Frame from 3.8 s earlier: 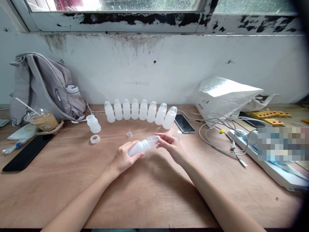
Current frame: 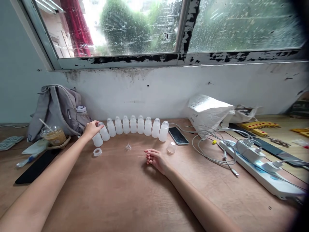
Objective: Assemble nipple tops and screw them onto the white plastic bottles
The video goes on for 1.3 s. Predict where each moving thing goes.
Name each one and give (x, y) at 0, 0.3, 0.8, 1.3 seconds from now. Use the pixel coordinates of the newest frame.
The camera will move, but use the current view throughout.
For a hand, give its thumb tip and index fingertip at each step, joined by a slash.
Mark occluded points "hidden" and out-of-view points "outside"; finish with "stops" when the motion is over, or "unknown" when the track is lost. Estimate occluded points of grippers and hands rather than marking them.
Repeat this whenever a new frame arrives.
white plastic screw ring: (98, 152) (98, 152) (112, 148) (127, 144)
left hand: (103, 125)/(100, 123) (105, 125)/(101, 120) (101, 151)/(102, 148) (124, 147)/(128, 147)

